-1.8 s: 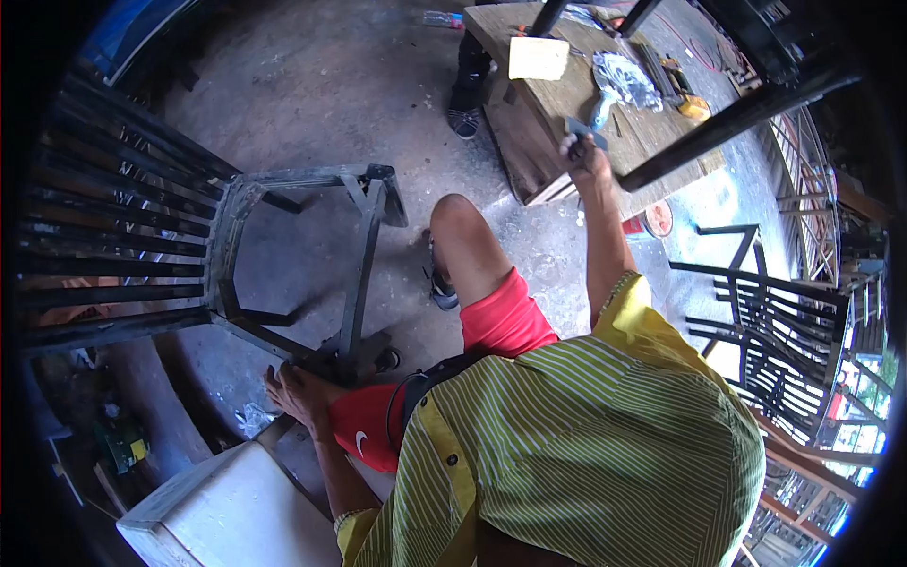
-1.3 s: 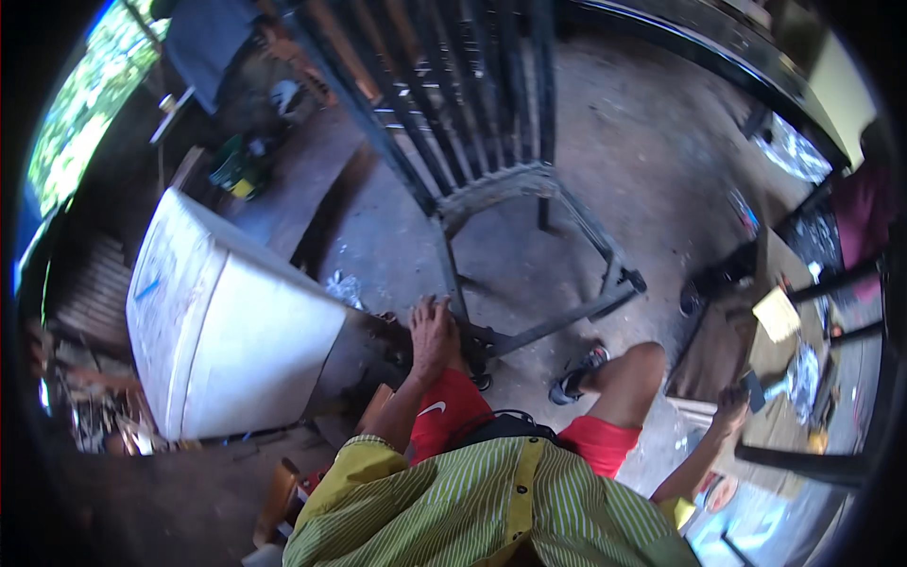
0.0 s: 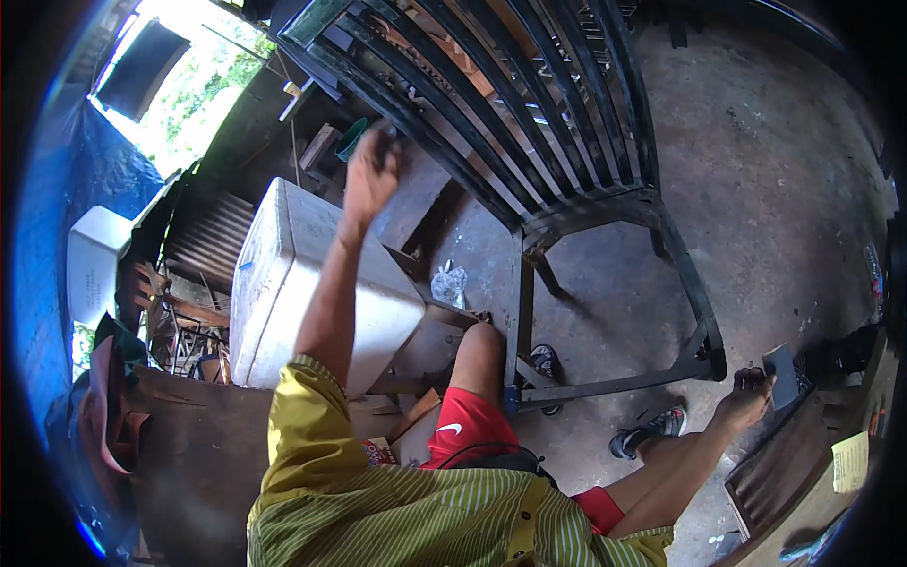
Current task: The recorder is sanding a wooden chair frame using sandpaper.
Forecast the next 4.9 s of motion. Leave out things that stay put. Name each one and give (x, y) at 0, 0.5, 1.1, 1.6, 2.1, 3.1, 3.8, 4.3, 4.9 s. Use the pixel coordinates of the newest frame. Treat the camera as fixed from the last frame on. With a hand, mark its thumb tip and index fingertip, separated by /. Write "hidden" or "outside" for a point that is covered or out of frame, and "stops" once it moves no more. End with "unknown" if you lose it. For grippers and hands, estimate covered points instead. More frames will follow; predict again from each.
dark sandpaper piece: (781, 377) (780, 374) (778, 369) (771, 353) (722, 389) (639, 428) (603, 552) outside (597, 513)
left hand: (393, 150)/(388, 125) (375, 57)/(342, 44) (364, 46)/(333, 32) (466, 276)/(468, 240) (495, 428)/(509, 419) (483, 405)/(485, 401) outside outside outside
right hand: (776, 376)/(762, 370) (778, 375)/(758, 370) (774, 370)/(763, 363) (767, 357)/(757, 357) (713, 416)/(705, 426) (630, 442)/(628, 452) (584, 546)/(619, 539) outside (581, 517)/(575, 525)

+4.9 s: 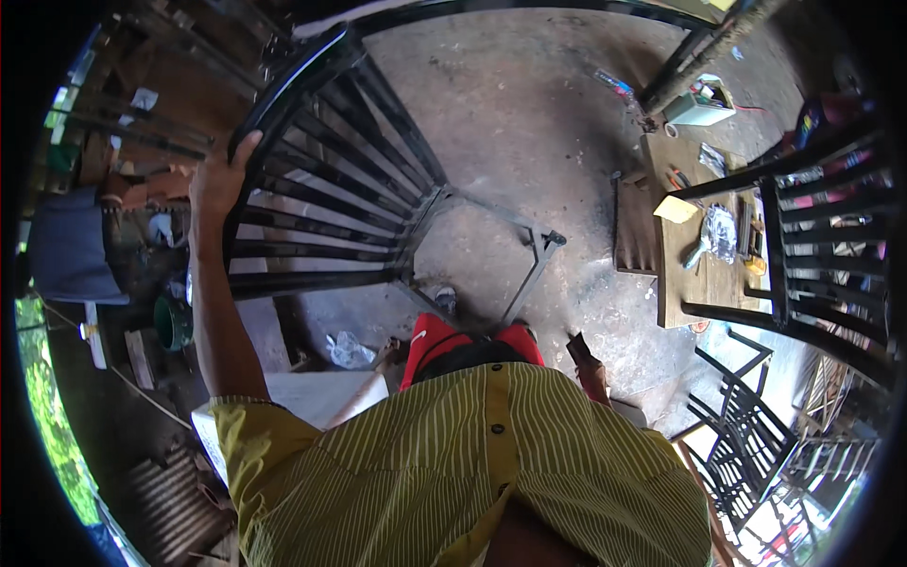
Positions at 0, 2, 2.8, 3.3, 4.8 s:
dark sandpaper piece: (580, 349) (494, 264) (395, 236) (472, 355) (279, 354)
black slatted chair frame with grey seat rails: (419, 231) (365, 223) (354, 234) (352, 231) (365, 233)
left hand: (254, 131)/(233, 128) (187, 251)/(189, 239) (188, 251)/(195, 219) (187, 257)/(204, 224) (225, 72)/(256, 75)
right hand: (577, 358)/(579, 364) (497, 277)/(496, 288) (386, 251)/(386, 265) (465, 363)/(459, 370) (266, 356)/(266, 334)

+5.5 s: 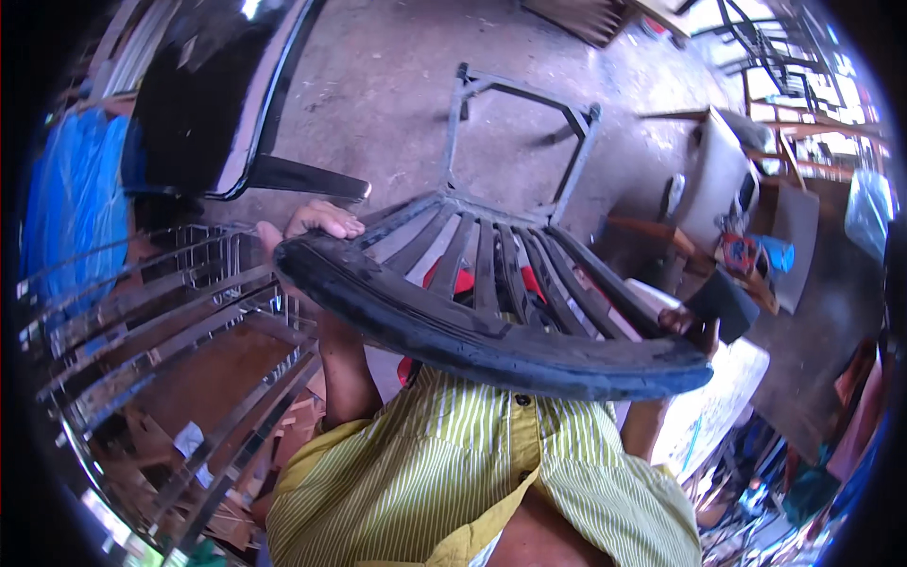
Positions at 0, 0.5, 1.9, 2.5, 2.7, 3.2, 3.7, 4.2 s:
dark sandpaper piece: (723, 306) (751, 255) outside outside outside outside outside outside
black slatted chair frame with grey seat rails: (496, 215) (478, 203) (308, 105) (373, 87) (358, 79) (315, 69) (318, 66) (311, 55)
left hand: (250, 234)/(334, 237) (252, 206)/(328, 203) (181, 278)/(199, 249) (199, 298)/(213, 264) (197, 295)/(221, 251) (204, 241)/(235, 190) (207, 171)/(240, 130) (184, 173)/(220, 128)
right hand: (723, 325)/(684, 333) (747, 298)/(735, 273) outside outside outside outside outside outside

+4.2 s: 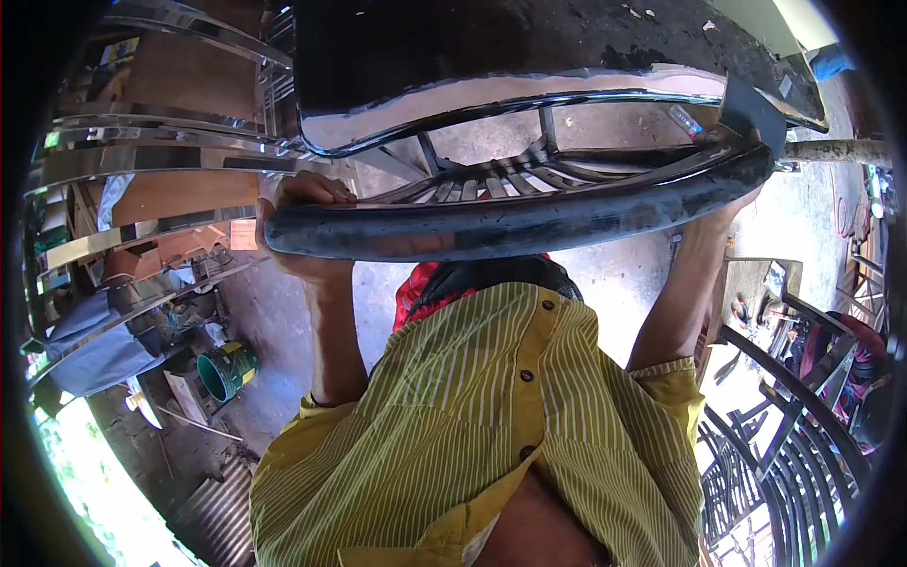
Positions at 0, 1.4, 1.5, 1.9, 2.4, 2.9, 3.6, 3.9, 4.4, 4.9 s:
dark sandpaper piece: (753, 113) (653, 333) (601, 376) (539, 420) (537, 438) (538, 472) (575, 498) (632, 517) (666, 503) (688, 496)
black slatted chair frame with grey seat rails: (492, 170) (503, 188) (503, 188) (503, 188) (503, 188) (503, 188) hidden hidden hidden hidden
left hand: (246, 212)/(318, 198) (293, 181)/(289, 150) (283, 181)/(286, 160) (440, 223)/(433, 228) (604, 235)/(597, 235) (590, 325)/(584, 319) (675, 411)/(672, 404) (667, 496)/(673, 496) (670, 504)/(670, 508) (693, 498)/(691, 493)
right hand: (753, 141)/(733, 126) (649, 338)/(640, 329) (600, 379)/(589, 374) (532, 423)/(525, 421) (530, 440)/(527, 435) (535, 475)/(530, 468) (575, 497)/(572, 487) (627, 520)/(627, 516) (661, 501)/(659, 499) (684, 498)/(683, 495)

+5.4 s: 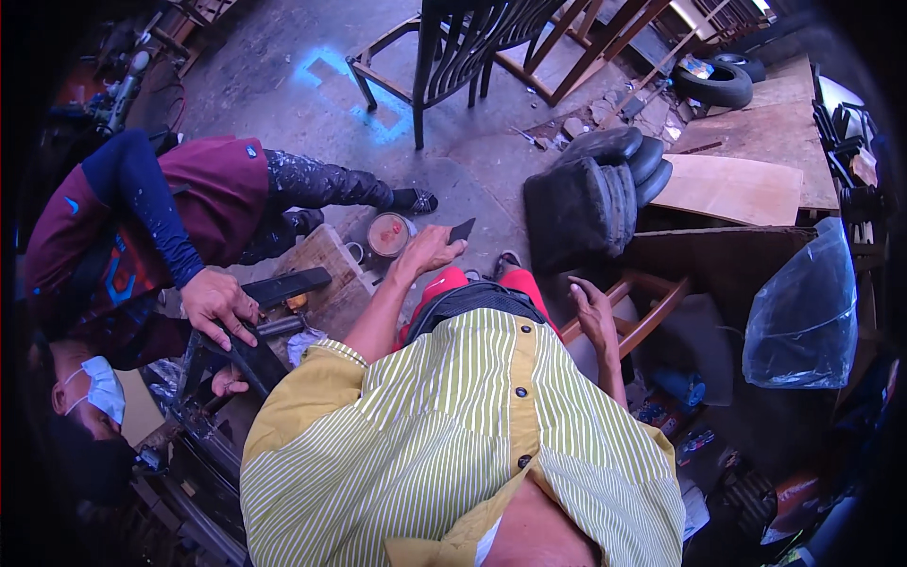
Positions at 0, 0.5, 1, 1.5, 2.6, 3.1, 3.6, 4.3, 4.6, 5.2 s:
dark sandpaper piece: (461, 232) (402, 253) (384, 234) (364, 194) (336, 122) (337, 108) (349, 100) (322, 79) (305, 66) (293, 54)
left hand: (465, 244)/(449, 241) (410, 256)/(402, 264) (395, 235)/(392, 252) (377, 187)/(377, 201) (339, 123)/(333, 133) (337, 112)/(336, 116) (345, 105)/(349, 106) (322, 82)/(323, 83) (301, 69)/(305, 71) (293, 56)/(290, 61)
right hand: (575, 287)/(572, 280) (552, 59)/(544, 59) (438, 0)/outside (441, 22)/(447, 6) outside (521, 24)/(560, 19) (527, 7)/(563, 1) (512, 21)/(549, 15) (543, 37)/(575, 29) (551, 42)/(587, 40)

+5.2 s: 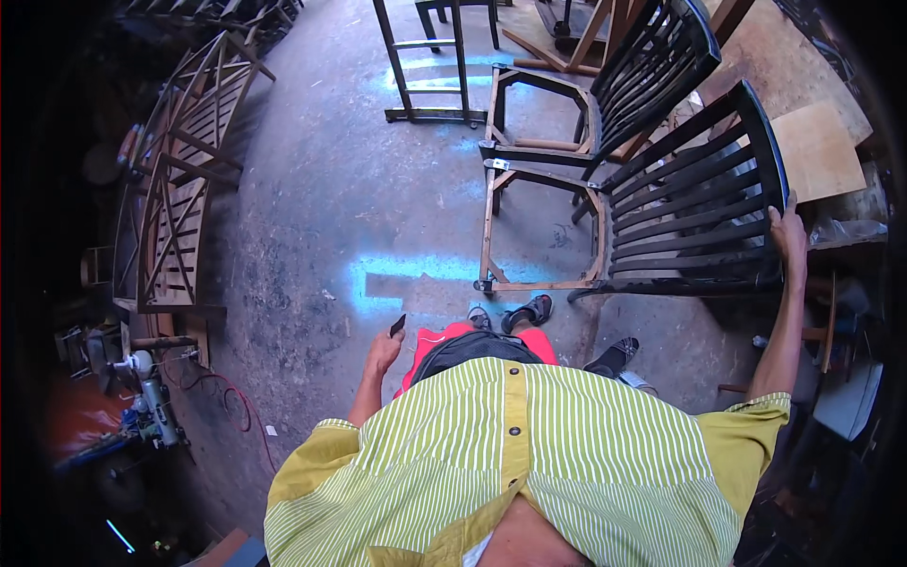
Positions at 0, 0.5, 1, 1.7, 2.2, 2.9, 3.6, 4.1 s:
dark sandpaper piece: (397, 326) (386, 274) (382, 210) (384, 292) (396, 157) (414, 190) (413, 186) (462, 181)
left hand: (403, 331)/(400, 337) (389, 280)/(386, 287) (386, 218)/(381, 226) (383, 293)/(381, 300) (401, 160)/(396, 168) (423, 178)/(414, 197) (420, 185)/(412, 203) (464, 187)/(457, 193)
right hand: (774, 205)/(794, 187) (773, 234)/(798, 223) (766, 274)/(792, 280) (741, 119)/(764, 128) (768, 279)/(794, 301) (788, 303)/(814, 331) (793, 287)/(798, 295) (722, 289)/(722, 316)

